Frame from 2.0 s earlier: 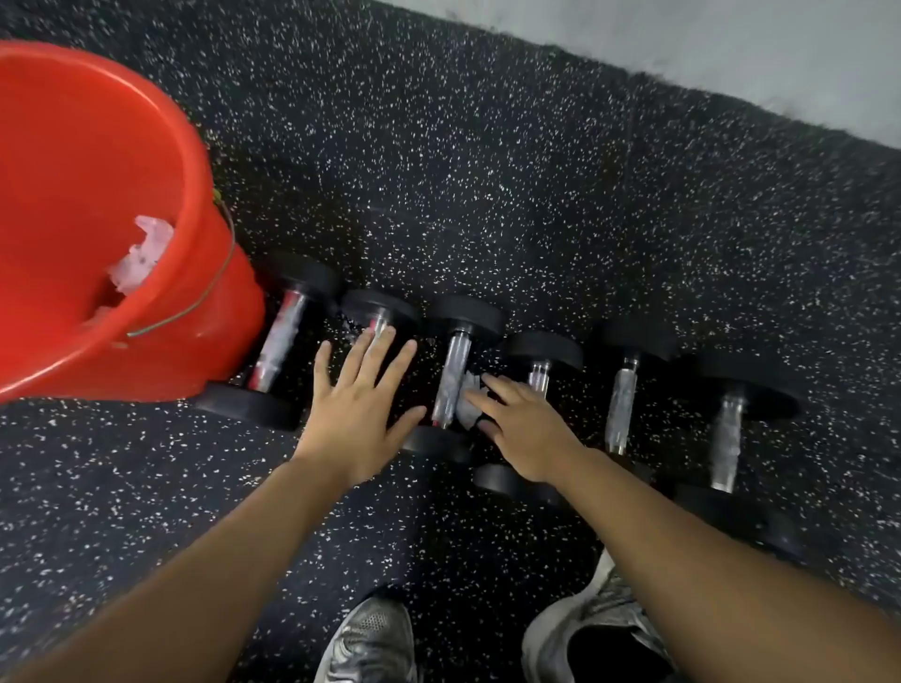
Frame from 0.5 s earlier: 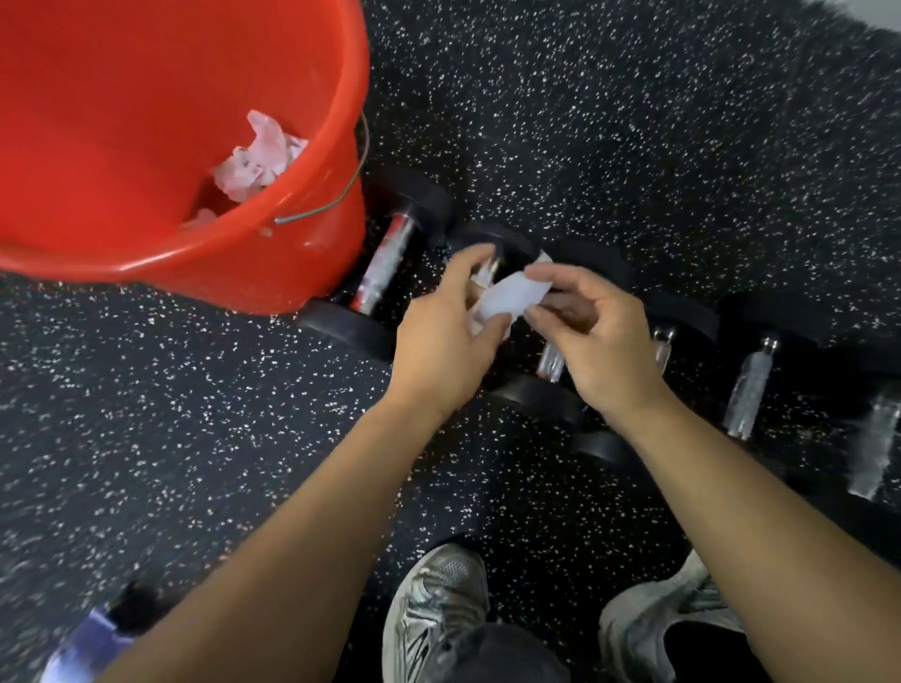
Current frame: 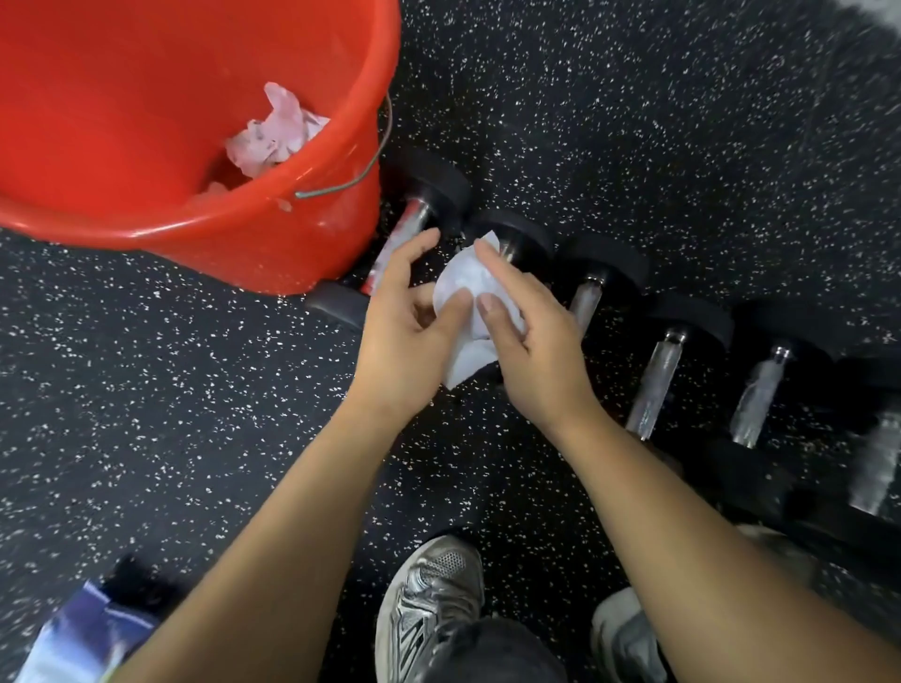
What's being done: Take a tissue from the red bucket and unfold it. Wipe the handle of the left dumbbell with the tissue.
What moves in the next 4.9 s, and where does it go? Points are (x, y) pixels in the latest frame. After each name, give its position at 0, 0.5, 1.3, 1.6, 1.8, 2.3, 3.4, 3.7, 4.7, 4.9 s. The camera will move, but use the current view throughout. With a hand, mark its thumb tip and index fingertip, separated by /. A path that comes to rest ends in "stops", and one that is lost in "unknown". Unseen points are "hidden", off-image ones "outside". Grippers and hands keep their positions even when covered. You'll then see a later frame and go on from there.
white tissue: (470, 307) (458, 319) (419, 269) (419, 264) (412, 249) (378, 284) (389, 269) (391, 268) (397, 256) (386, 282)
left hand: (462, 294)/(437, 235) (448, 314)/(418, 231) (408, 288)/(382, 217) (395, 301)/(358, 226) (382, 312)/(336, 239) (381, 315)/(324, 246) (379, 315)/(322, 246) (378, 313)/(321, 245) (378, 310)/(322, 246) (384, 313)/(332, 254)
right hand: (489, 294)/(485, 244) (470, 294)/(482, 264) (442, 261)/(424, 234) (433, 263)/(417, 235) (428, 248)/(412, 227) (385, 283)/(364, 269) (379, 266)/(368, 246) (381, 264)/(371, 246) (388, 251)/(379, 233) (367, 285)/(356, 270)

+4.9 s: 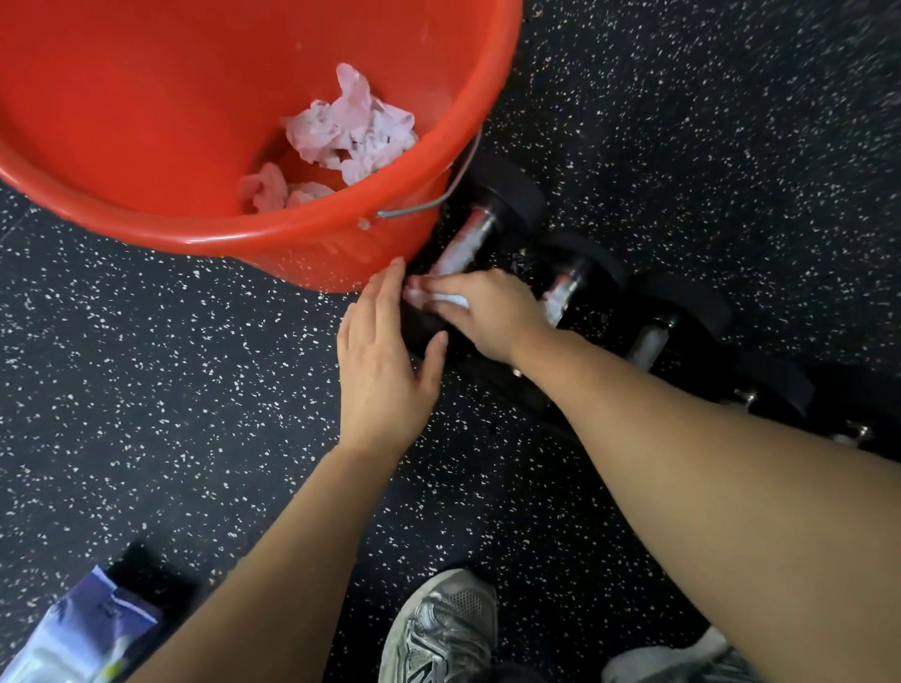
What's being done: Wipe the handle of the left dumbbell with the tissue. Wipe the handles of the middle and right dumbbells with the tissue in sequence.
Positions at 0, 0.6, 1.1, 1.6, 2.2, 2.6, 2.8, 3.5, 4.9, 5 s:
white tissue: (439, 297) (565, 300) (524, 334) (511, 355) (539, 326) (512, 367) (556, 304) (531, 339) (638, 375) (632, 371)
left hand: (436, 334)/(390, 265) (546, 374)/(488, 285) (538, 384)/(463, 287) (537, 384)/(461, 287) (543, 387)/(464, 289) (542, 384)/(466, 287) (542, 386)/(465, 288) (541, 385)/(463, 288) (638, 443)/(576, 322) (638, 443)/(576, 322)
right hand: (420, 299)/(409, 279) (570, 293)/(561, 266) (532, 328)/(514, 308) (518, 344)/(497, 330) (556, 318)/(533, 293) (536, 367)/(499, 341) (576, 301)/(551, 263) (545, 327)/(519, 305) (640, 386)/(618, 361) (641, 378)/(624, 351)

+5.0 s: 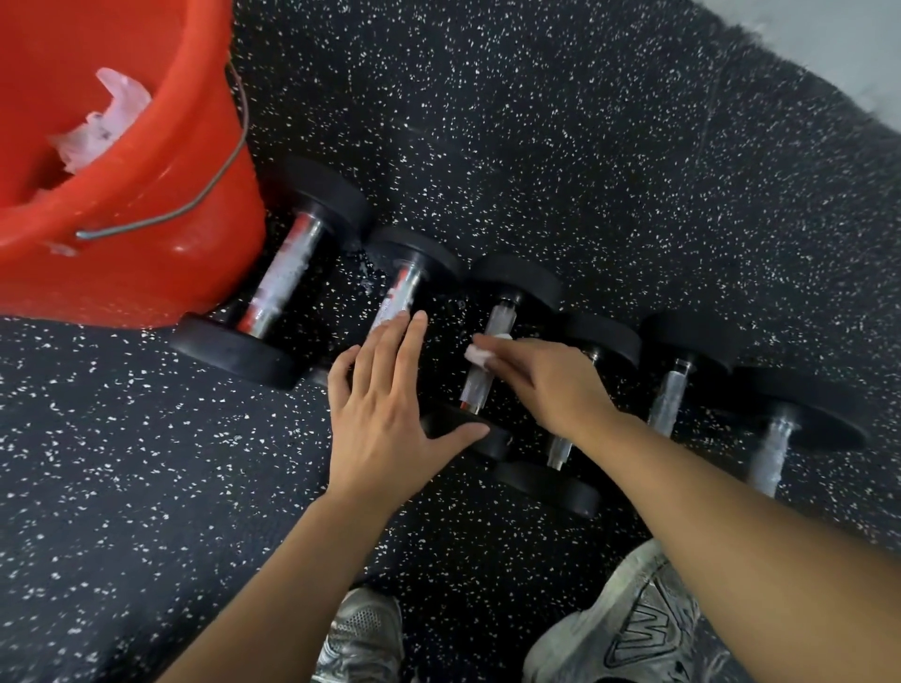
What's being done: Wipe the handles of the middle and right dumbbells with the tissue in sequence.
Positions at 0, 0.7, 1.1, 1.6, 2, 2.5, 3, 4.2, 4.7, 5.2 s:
white tissue: (481, 352) (501, 317) (473, 390) (469, 392) (480, 335) (490, 327) (530, 353) (580, 378) (589, 370) (590, 370)
left hand: (486, 421)/(410, 315) (487, 418)/(411, 314) (482, 416)/(414, 315) (481, 415)/(413, 316) (481, 414)/(413, 315) (483, 412)/(413, 314) (519, 438)/(460, 328) (598, 497)/(530, 368) (601, 495)/(529, 367) (584, 490)/(528, 361)
right hand: (488, 357)/(474, 334) (513, 324)/(503, 301) (482, 401)/(459, 381) (476, 404)/(454, 385) (487, 340)/(472, 326) (495, 337)/(481, 318) (540, 366)/(522, 342) (581, 383)/(565, 365) (597, 375)/(578, 356) (595, 382)/(575, 359)

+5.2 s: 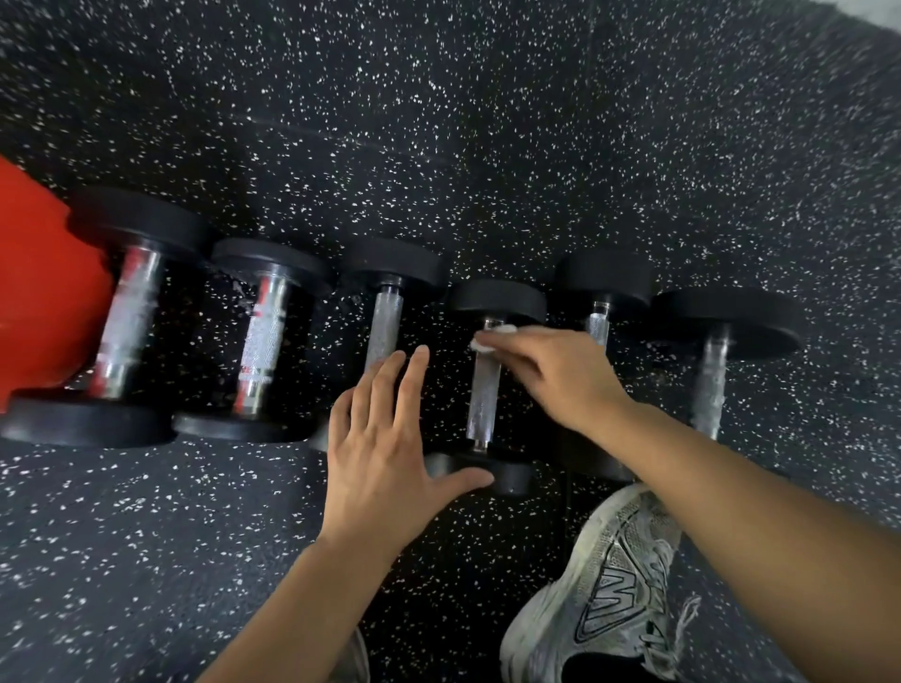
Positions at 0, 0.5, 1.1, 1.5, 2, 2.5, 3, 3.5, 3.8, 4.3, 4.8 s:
white tissue: (489, 339) (491, 340) (578, 345) (624, 320) (584, 408) (591, 366) (584, 354) (584, 355) (592, 344) (594, 343) (608, 381)
left hand: (495, 471)/(413, 347) (494, 471)/(413, 349) (556, 473)/(490, 331) (616, 447)/(589, 305) (600, 450)/(526, 332) (623, 436)/(533, 334) (610, 437)/(521, 334) (622, 441)/(528, 332) (609, 440)/(525, 329) (613, 440)/(524, 335) (624, 439)/(540, 335)
right hand: (494, 352)/(473, 331) (495, 350)/(475, 329) (595, 353)/(570, 329) (645, 326)/(620, 302) (597, 407)/(568, 399) (606, 371)/(577, 356) (597, 350)/(567, 344) (601, 354)/(574, 341) (610, 347)/(585, 328) (607, 338)/(582, 318) (628, 385)/(598, 370)

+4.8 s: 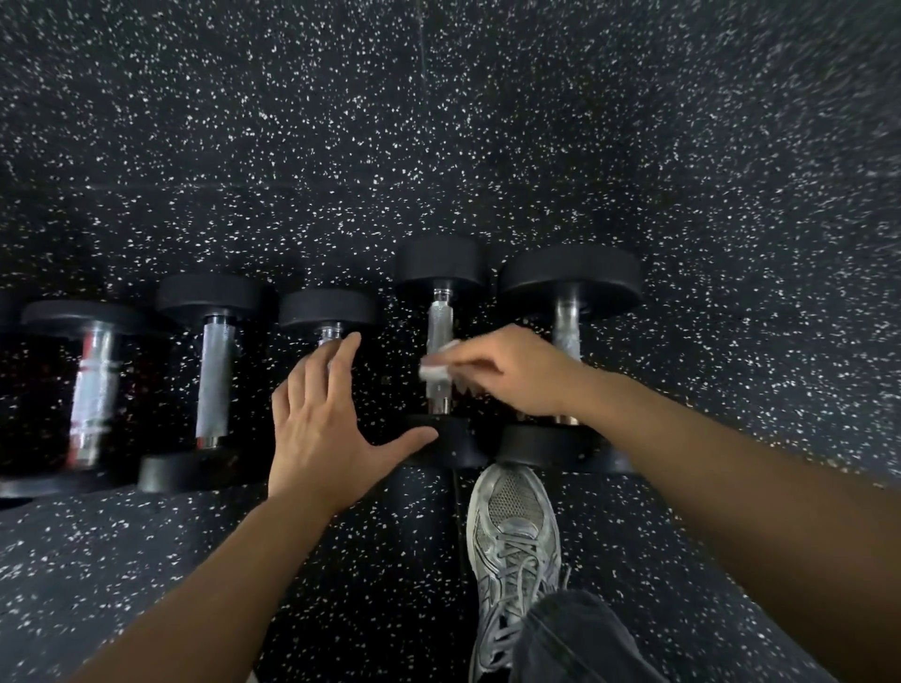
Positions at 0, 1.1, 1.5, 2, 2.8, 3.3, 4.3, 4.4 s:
white tissue: (436, 368) (595, 334) (635, 339) (694, 327) (744, 419) (725, 400) (634, 368) (624, 397)
large black dumbbell with chrome handle: (566, 352) (607, 365) (647, 368) (699, 374) (759, 373) (741, 371) (645, 367) (637, 364)
left hand: (433, 425)/(352, 335) (653, 456)/(567, 324) (660, 462)/(586, 344) (742, 445)/(653, 339) (831, 456)/(712, 345) (771, 454)/(659, 348) (657, 435)/(576, 321) (630, 436)/(555, 320)
right hand: (457, 367)/(426, 358) (606, 332)/(580, 318) (651, 340)/(620, 323) (706, 326)/(678, 314) (753, 407)/(725, 410) (743, 402)/(708, 393) (648, 368)/(617, 356) (636, 395)/(605, 390)

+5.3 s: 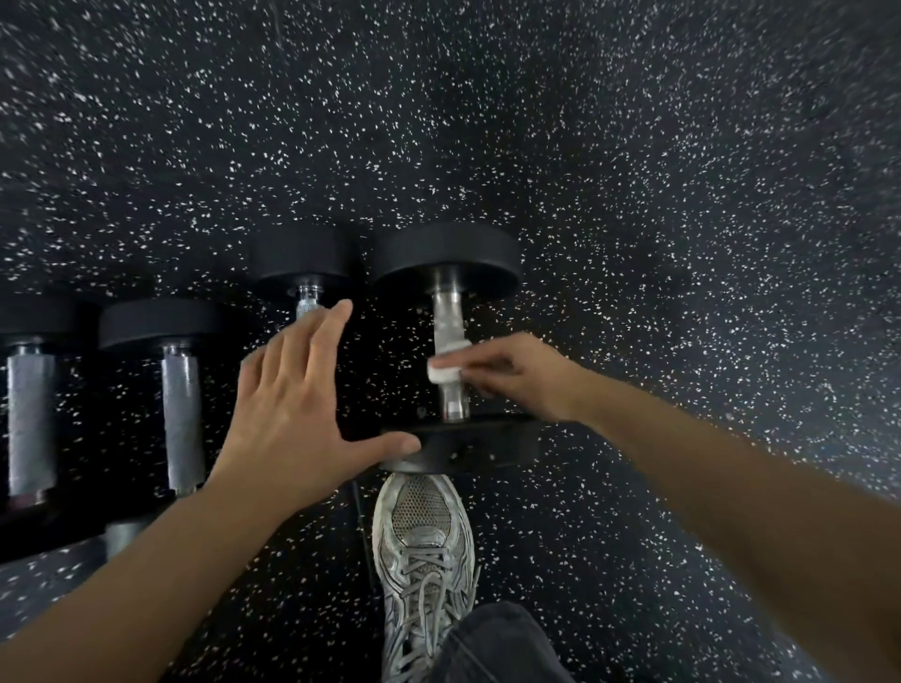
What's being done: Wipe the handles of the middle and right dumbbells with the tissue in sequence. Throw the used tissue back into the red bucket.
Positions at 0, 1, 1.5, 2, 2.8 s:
white tissue: (446, 368) outside hidden hidden hidden
left hand: (420, 435)/(343, 303) (33, 334)/outside unknown
right hand: (464, 378)/(432, 366) (237, 72)/outside unknown

